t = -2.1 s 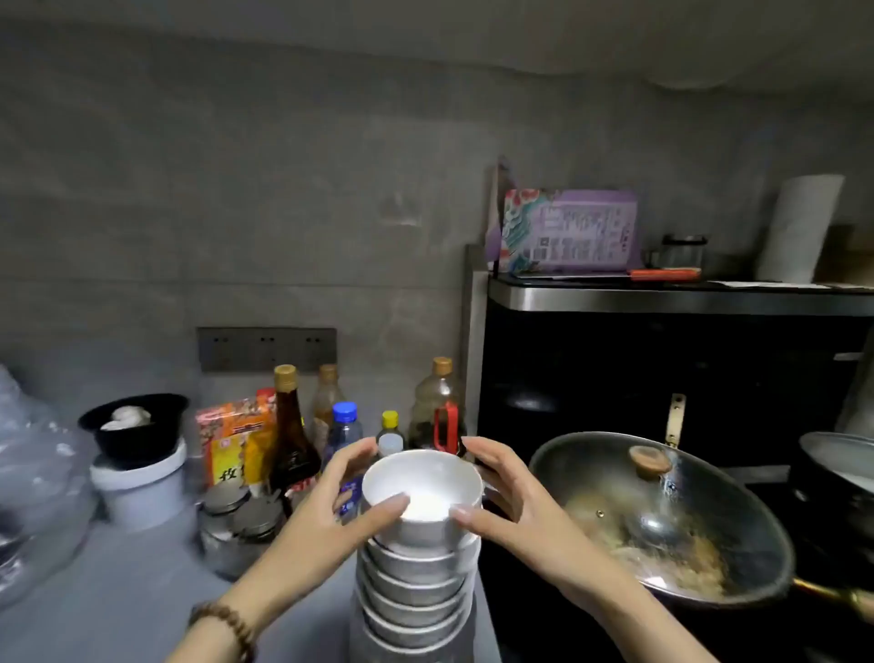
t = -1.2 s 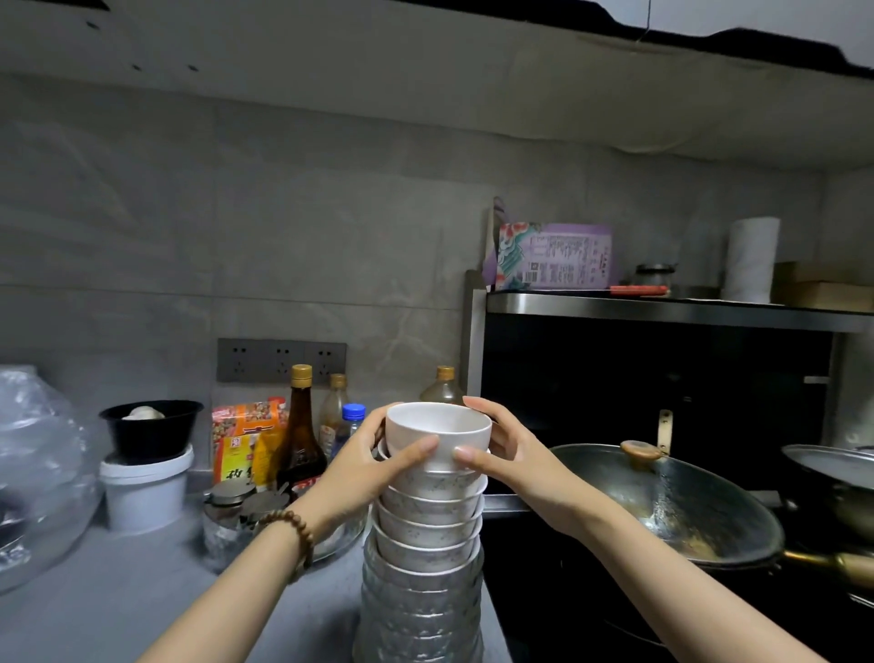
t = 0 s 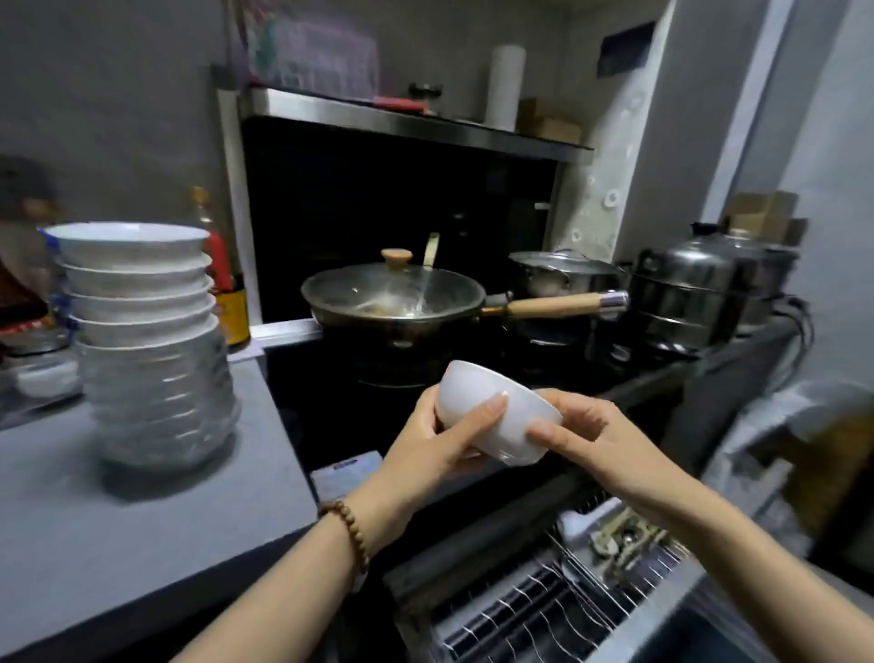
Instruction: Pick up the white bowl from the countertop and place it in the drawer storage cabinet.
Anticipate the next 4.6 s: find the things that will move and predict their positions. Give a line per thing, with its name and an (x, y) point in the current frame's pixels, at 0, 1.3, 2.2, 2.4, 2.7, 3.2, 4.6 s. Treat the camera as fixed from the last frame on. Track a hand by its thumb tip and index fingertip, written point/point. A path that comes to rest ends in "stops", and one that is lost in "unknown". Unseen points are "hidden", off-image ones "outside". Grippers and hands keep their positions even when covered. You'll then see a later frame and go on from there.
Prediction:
white ceramic bowl: (494, 413) (521, 593) (528, 573) stops
white ceramic bowl: (130, 245) (130, 245) (130, 245) (130, 245) (130, 245) (130, 245) (119, 228)
left hand: (503, 408)/(481, 385) (526, 542)/(509, 554) (536, 539)/(519, 536) (557, 521)/(543, 513) (512, 409)/(491, 371) (168, 171)/(147, 110) (98, 222)/(95, 206)
right hand: (519, 429)/(500, 410) (537, 554)/(539, 554) (576, 520)/(575, 512) (601, 489)/(599, 473) (561, 409)/(559, 381) (291, 238)/(309, 204) (146, 234)/(166, 217)

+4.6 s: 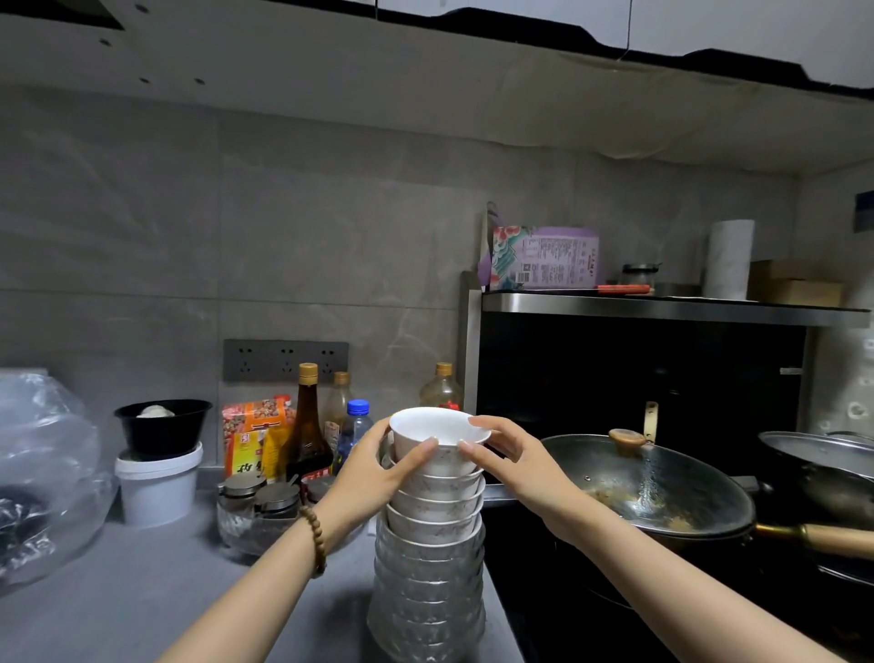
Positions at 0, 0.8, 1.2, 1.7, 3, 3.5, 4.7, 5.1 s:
white ceramic bowl: (438, 439) (763, 588) outside outside outside outside hidden hidden
left hand: (433, 440)/(422, 418) (752, 557)/(723, 541) outside outside outside outside (603, 514)/(576, 440) (418, 475)/(399, 427)
right hand: (456, 445)/(461, 422) (824, 577)/(763, 584) outside outside outside outside (706, 576)/(693, 501) (511, 498)/(519, 440)

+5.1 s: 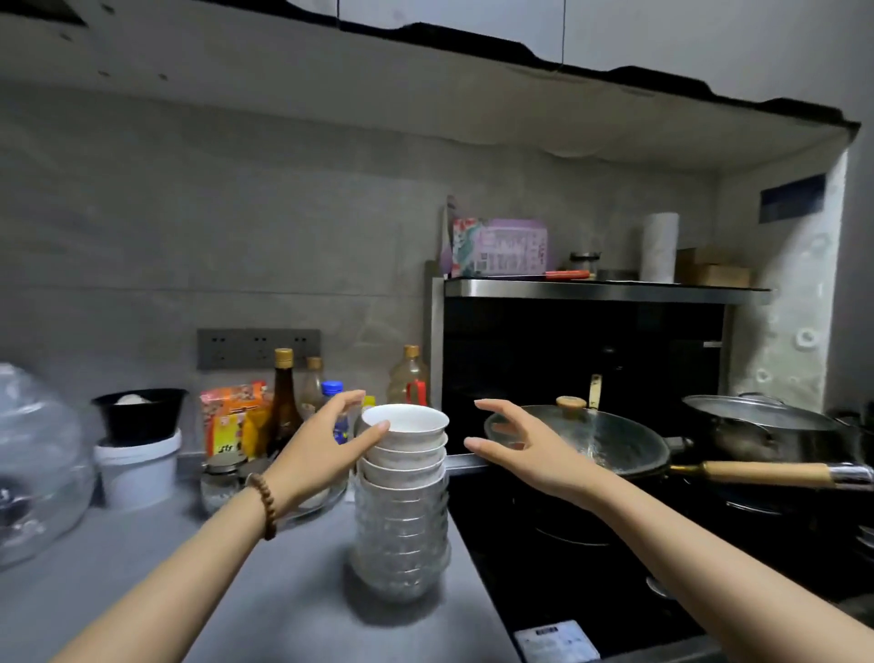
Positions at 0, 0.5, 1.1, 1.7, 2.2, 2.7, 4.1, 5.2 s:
white ceramic bowl: (406, 427) (402, 424) (402, 421) (478, 385) (756, 573) outside outside outside
left hand: (389, 425)/(372, 392) (396, 430)/(381, 409) (399, 424)/(384, 405) (480, 382)/(455, 354) (751, 549)/(713, 526) outside outside (722, 605)/(702, 560)
right hand: (465, 439)/(472, 398) (424, 431)/(439, 409) (419, 428)/(430, 412) (505, 385)/(513, 386) (793, 570)/(767, 586) outside outside (817, 643)/(804, 591)

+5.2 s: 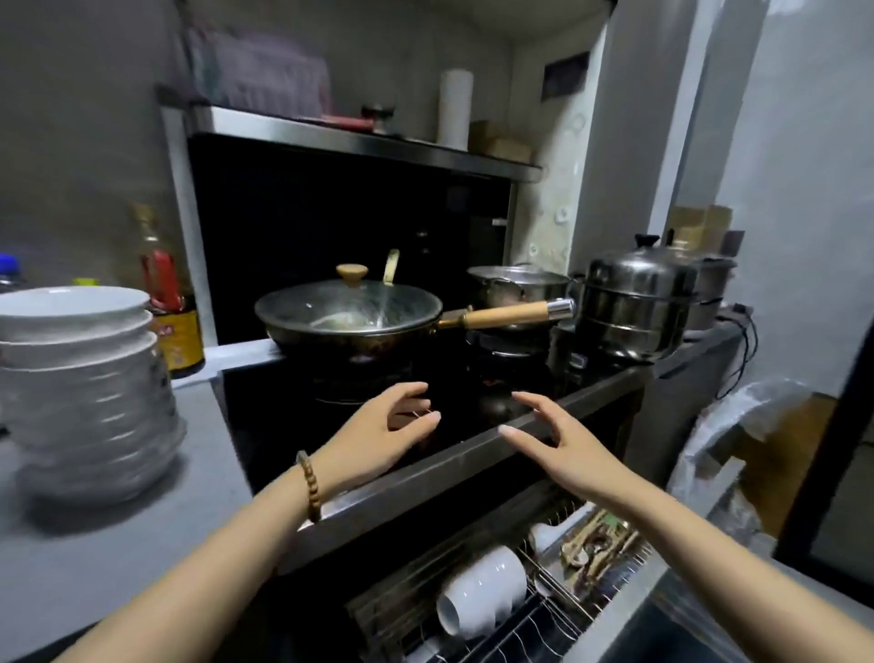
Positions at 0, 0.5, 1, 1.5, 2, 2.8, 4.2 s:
white ceramic bowl: (71, 312) (71, 312) (71, 312) (72, 312) (47, 256) (367, 384) (446, 604)
left hand: (435, 417)/(431, 386) (168, 260)/(166, 221) outside (32, 313)/(35, 295) (11, 243)/(15, 228) (356, 369)/(353, 356) (447, 588)/(415, 620)
right hand: (499, 427)/(504, 393) (280, 293)/(301, 246) (98, 293)/(124, 257) (79, 318)/(107, 300) (57, 252)/(96, 267) (406, 373)/(391, 380) (458, 596)/(471, 602)

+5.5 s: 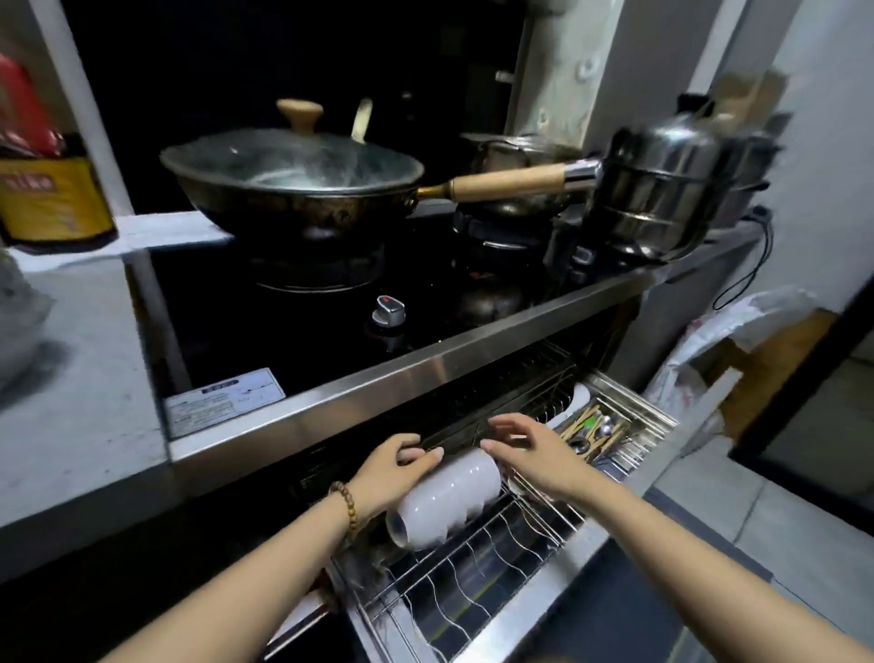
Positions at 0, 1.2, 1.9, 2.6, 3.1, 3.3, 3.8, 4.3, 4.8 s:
white ceramic bowl: outside outside outside outside (30, 63) (299, 257) (427, 478) (403, 517) (399, 524)
left hand: (443, 450)/(422, 437) outside outside outside outside/(74, 37) (285, 213)/(309, 235) (435, 469)/(419, 482) (409, 507)/(396, 526) (404, 514)/(386, 528)
right hand: (480, 444)/(484, 422) outside outside outside (142, 33)/(158, 128) (362, 226)/(349, 281) (452, 462)/(441, 472) (424, 512)/(427, 514) (415, 519)/(423, 521)

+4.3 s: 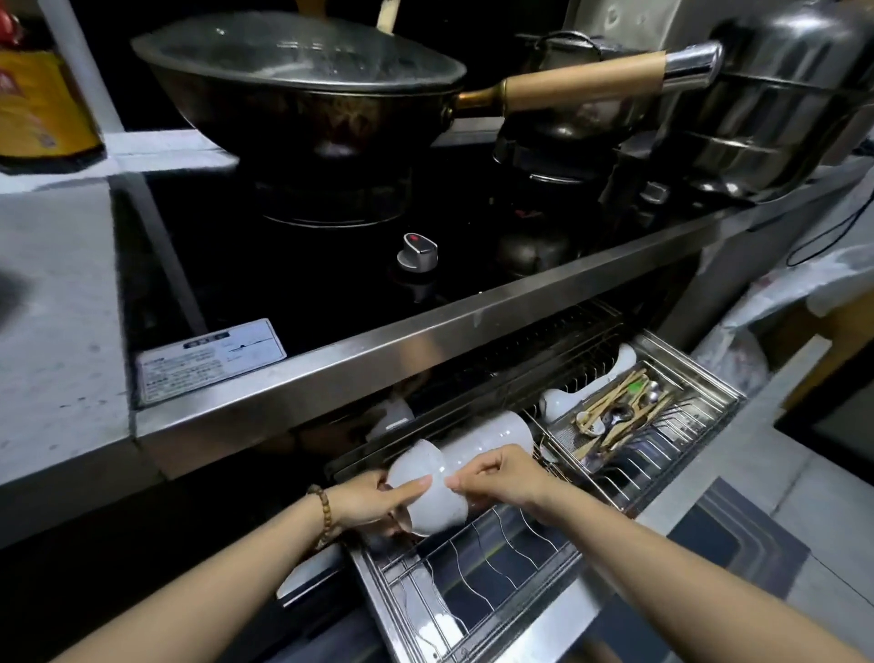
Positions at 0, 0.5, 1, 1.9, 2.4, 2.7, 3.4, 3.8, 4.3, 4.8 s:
white ceramic bowl: (427, 488) (421, 490) (421, 493) (412, 506) stops
left hand: (434, 479)/(419, 495) (427, 480)/(408, 490) (429, 486)/(412, 501) (441, 466)/(416, 444) (397, 312)/(382, 219) outside outside outside outside unknown
right hand: (451, 485)/(453, 486) (440, 488)/(448, 490) (438, 491)/(446, 495) (502, 452)/(498, 442) (487, 320)/(493, 244) (141, 131)/(204, 19) outside outside outside unknown

